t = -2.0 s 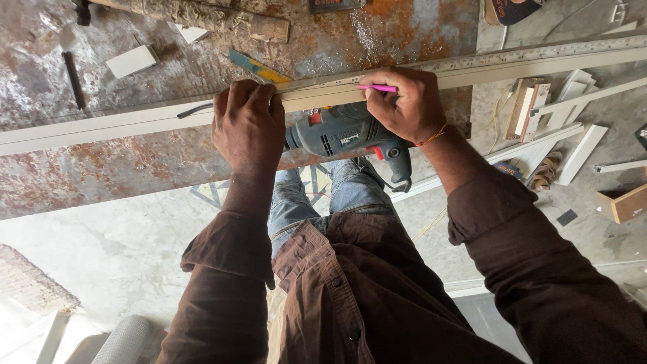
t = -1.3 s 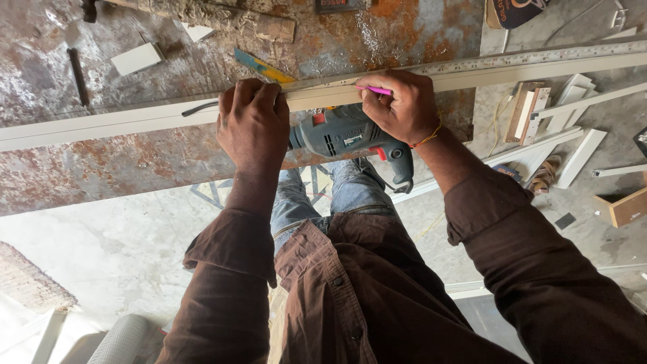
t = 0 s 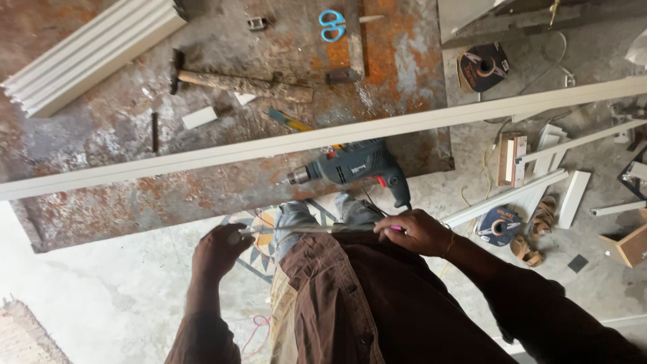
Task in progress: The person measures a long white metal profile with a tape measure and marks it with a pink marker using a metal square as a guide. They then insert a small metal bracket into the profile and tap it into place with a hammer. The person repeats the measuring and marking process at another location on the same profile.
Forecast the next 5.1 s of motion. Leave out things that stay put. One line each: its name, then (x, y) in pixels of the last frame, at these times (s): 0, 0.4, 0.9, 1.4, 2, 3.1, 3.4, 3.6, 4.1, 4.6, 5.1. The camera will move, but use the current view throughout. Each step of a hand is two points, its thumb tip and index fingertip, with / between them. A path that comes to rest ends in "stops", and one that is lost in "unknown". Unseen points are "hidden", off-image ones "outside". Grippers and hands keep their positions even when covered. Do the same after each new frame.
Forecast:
white tape measure: (235, 239) (211, 233) (197, 228) (181, 224) stops
pink marker: (395, 229) (368, 220) (342, 242) (348, 261) (385, 151) (388, 133) (388, 133) (389, 133) (399, 132) (392, 126) (389, 124)
small white metal bracket: (199, 117) (199, 117) (199, 117) (186, 137) (357, 162) (366, 149) (365, 149) (365, 149) (364, 150) (358, 148) (213, 153)
long white metal profile: (349, 133) (349, 133) (349, 133) (349, 133) (349, 133) (349, 133) (349, 133) (349, 133) (349, 133) (349, 133) (331, 156)
left hand: (252, 241)/(243, 228) (232, 235)/(220, 219) (186, 200)/(180, 193) (183, 145)/(180, 129) (356, 182)/(344, 153) (350, 155)/(344, 141) (350, 154)/(344, 140) (350, 155)/(345, 141) (350, 152)/(350, 140) (347, 156)/(347, 141) (203, 161)/(200, 146)
right hand: (387, 232)/(378, 229) (359, 225)/(352, 221) (330, 243)/(329, 238) (332, 264)/(336, 254) (368, 168)/(374, 154) (374, 152)/(376, 138) (373, 150)/(376, 136) (374, 151)/(376, 137) (383, 153)/(388, 129) (379, 156)/(386, 128) (382, 154)/(382, 134)

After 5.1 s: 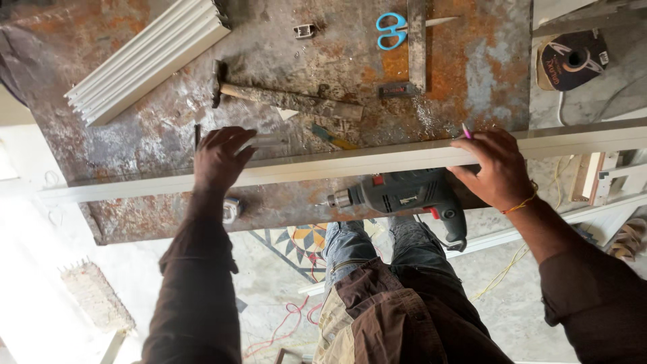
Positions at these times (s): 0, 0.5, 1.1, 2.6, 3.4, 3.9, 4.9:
pink marker: (467, 133) (471, 137) (466, 135) (469, 133) (479, 164) (418, 174) (493, 130)
small white metal bracket: (265, 141) (256, 131) (246, 138) stops
metal try square: (417, 56) (417, 56) (444, 71) (406, 135) stops
long white metal profile: (389, 160) (395, 163) (410, 161) (396, 160) (390, 157) (390, 157) (396, 158)
left hand: (254, 149)/(253, 134) (260, 118)/(256, 105) (428, 108)/(419, 103) (391, 189)/(402, 165) stops
right hand: (451, 166)/(455, 145) (460, 172)/(465, 151) (454, 170)/(460, 148) (456, 167)/(462, 148) (464, 169)/(464, 145) (419, 187)/(418, 176) (489, 168)/(493, 137)

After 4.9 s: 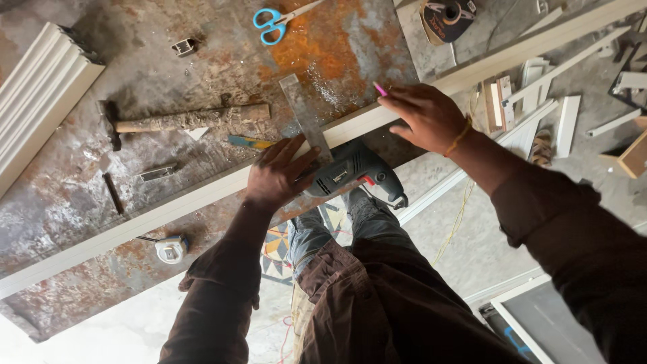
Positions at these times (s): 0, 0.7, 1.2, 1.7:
pink marker: (381, 91) (378, 94) (378, 92) (363, 119)
metal try square: (306, 119) (340, 105) stops
left hand: (315, 176)/(317, 149) (346, 161)/(350, 134) stops
right hand: (393, 126)/(383, 97) (391, 126)/(379, 103) (388, 123)/(380, 100) (373, 127)/(365, 115)

